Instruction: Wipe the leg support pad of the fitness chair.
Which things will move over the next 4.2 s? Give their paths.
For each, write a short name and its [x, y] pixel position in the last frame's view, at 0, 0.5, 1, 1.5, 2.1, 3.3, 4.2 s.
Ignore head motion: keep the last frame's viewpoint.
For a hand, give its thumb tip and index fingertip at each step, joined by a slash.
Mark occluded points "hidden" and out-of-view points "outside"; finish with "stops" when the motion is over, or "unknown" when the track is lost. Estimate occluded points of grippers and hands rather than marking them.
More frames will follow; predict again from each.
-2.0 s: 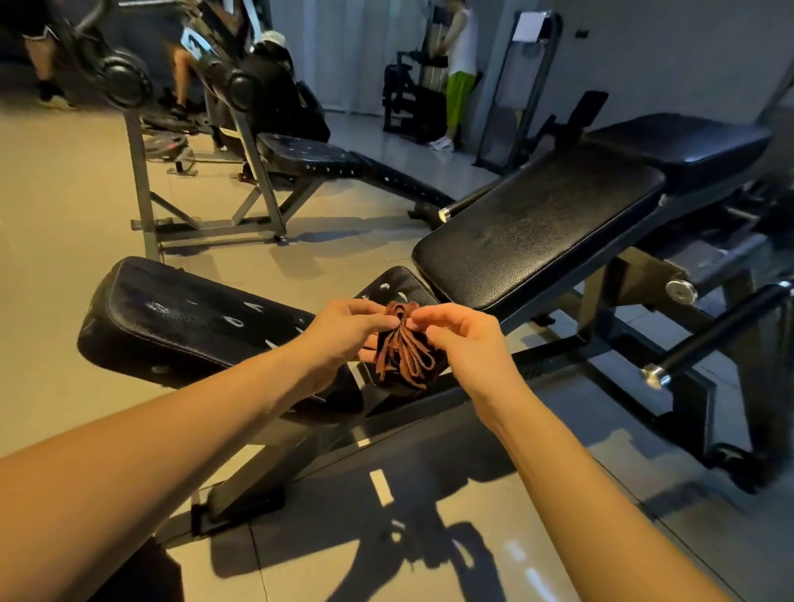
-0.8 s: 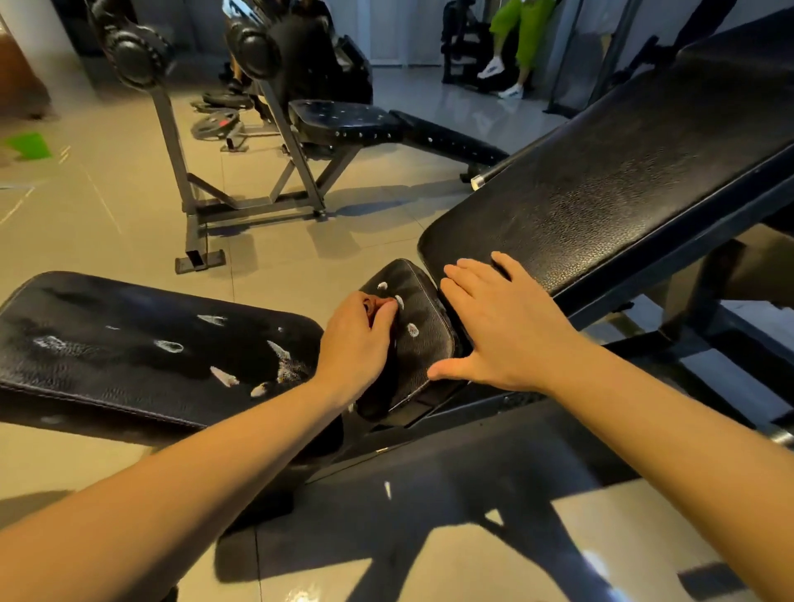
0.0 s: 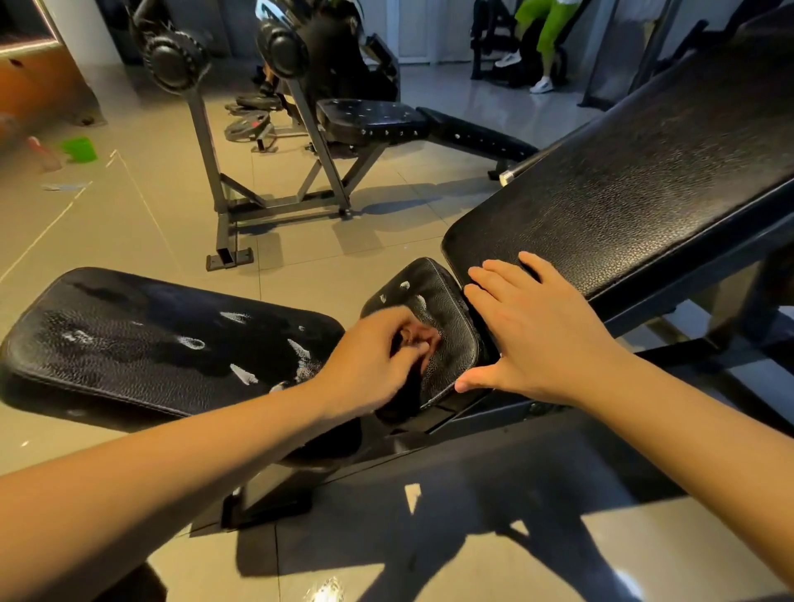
reddish-brown cloth: [421, 341] [400, 324] [382, 322] [388, 329] [422, 324] [383, 290] [397, 283]
left hand: [423, 342]/[424, 336] [404, 325]/[400, 319] [381, 324]/[379, 322] [392, 328]/[389, 331] [427, 312]/[418, 315] [385, 279]/[380, 287] [402, 283]/[397, 288]

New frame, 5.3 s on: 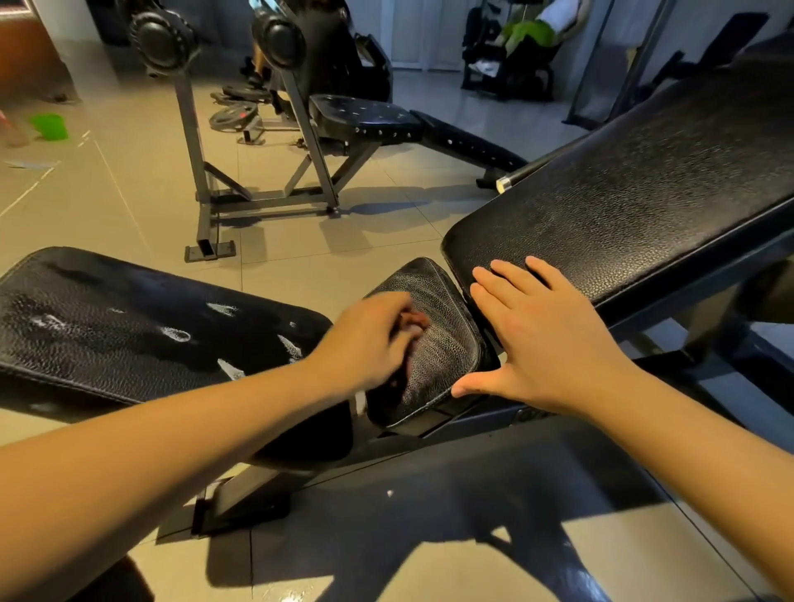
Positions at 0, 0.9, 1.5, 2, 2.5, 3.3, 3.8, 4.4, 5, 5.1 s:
reddish-brown cloth: [412, 329] [400, 318] [430, 302] [395, 275] [413, 288] [398, 319] [442, 355] [358, 297] [394, 297] [371, 293]
left hand: [416, 327]/[410, 322] [406, 317]/[400, 313] [436, 304]/[432, 298] [397, 274]/[390, 275] [419, 290]/[412, 288] [409, 322]/[399, 322] [449, 361]/[442, 359] [361, 295]/[354, 305] [399, 292]/[389, 296] [372, 290]/[364, 295]

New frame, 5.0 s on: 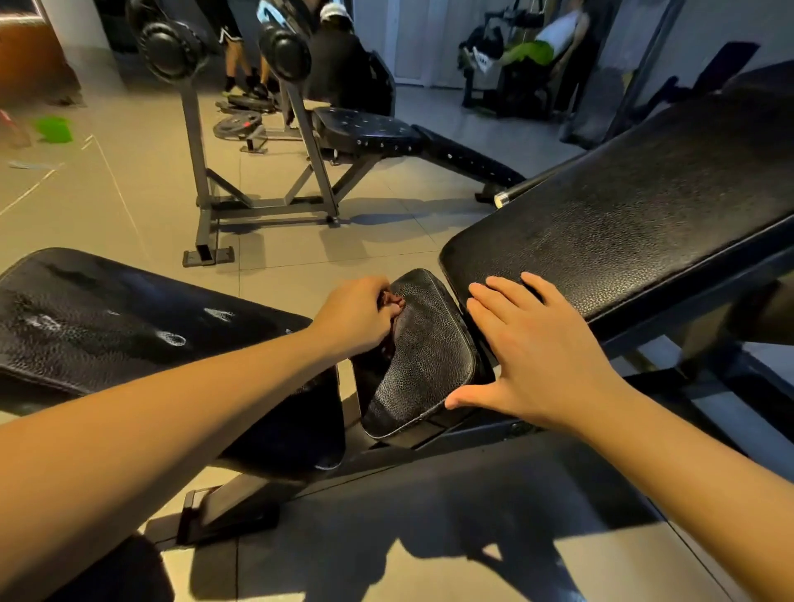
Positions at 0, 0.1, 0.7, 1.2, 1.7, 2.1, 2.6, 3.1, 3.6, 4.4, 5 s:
reddish-brown cloth: [391, 308] [368, 303] [409, 374] [367, 371] [438, 376] [441, 357] [384, 318] [398, 303] [421, 300] [412, 304] [391, 326]
left hand: [396, 303]/[386, 306] [370, 300]/[361, 305] [420, 358]/[408, 355] [369, 355]/[360, 351] [438, 381]/[432, 369] [445, 359]/[443, 347] [389, 305]/[382, 301] [402, 304]/[393, 303] [429, 293]/[418, 293] [420, 289]/[412, 288] [400, 326]/[389, 324]

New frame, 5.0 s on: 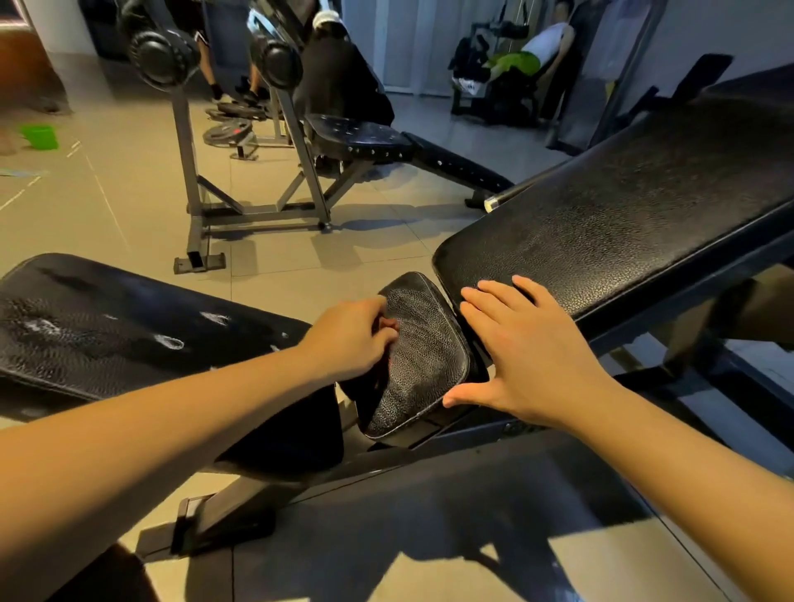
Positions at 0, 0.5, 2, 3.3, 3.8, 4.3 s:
reddish-brown cloth: [386, 328] [430, 374] [385, 305] [420, 341] [376, 326] [377, 324]
left hand: [395, 328]/[384, 326] [442, 369]/[428, 363] [389, 295]/[380, 298] [428, 328]/[417, 329] [381, 315]/[371, 318] [379, 321]/[368, 321]

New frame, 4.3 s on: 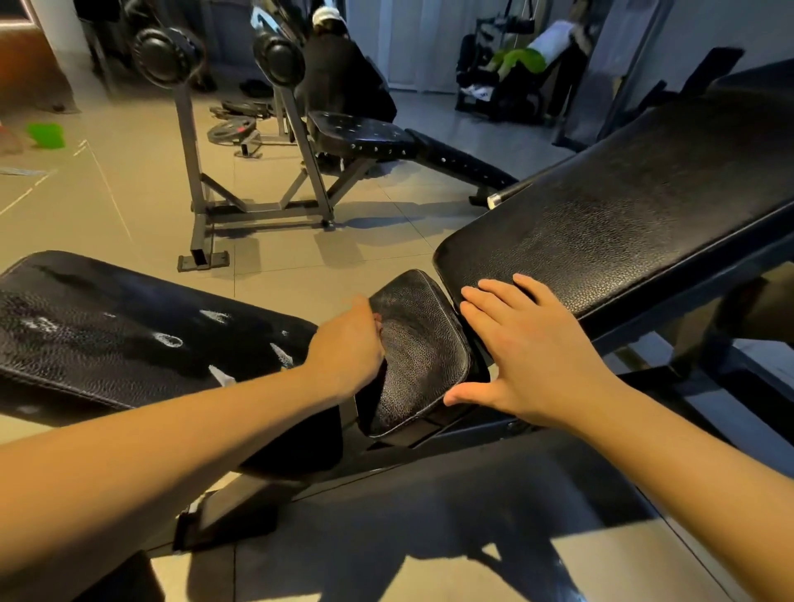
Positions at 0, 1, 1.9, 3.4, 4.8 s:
reddish-brown cloth: [377, 323] [442, 320] [404, 285] [437, 356] [384, 284]
left hand: [379, 319]/[368, 319] [448, 322]/[435, 318] [406, 283]/[395, 287] [447, 343]/[432, 344] [381, 278]/[372, 285]

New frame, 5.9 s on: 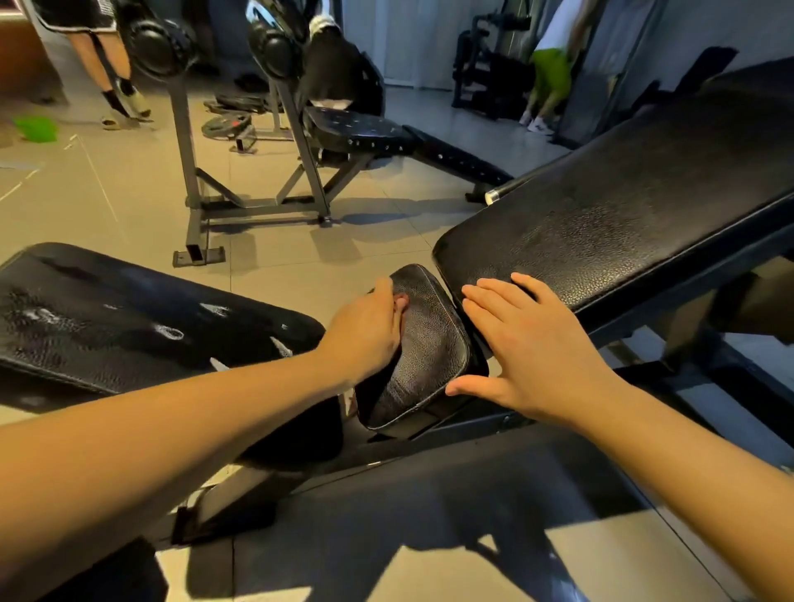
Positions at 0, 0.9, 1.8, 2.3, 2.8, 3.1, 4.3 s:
reddish-brown cloth: [399, 304] [376, 327] [427, 378] [364, 315] [409, 347] [414, 323] [420, 356]
left hand: [405, 299]/[390, 305] [381, 309]/[364, 293] [418, 405]/[416, 395] [365, 306]/[353, 327] [399, 352]/[398, 347] [412, 327]/[401, 331] [408, 355]/[402, 351]

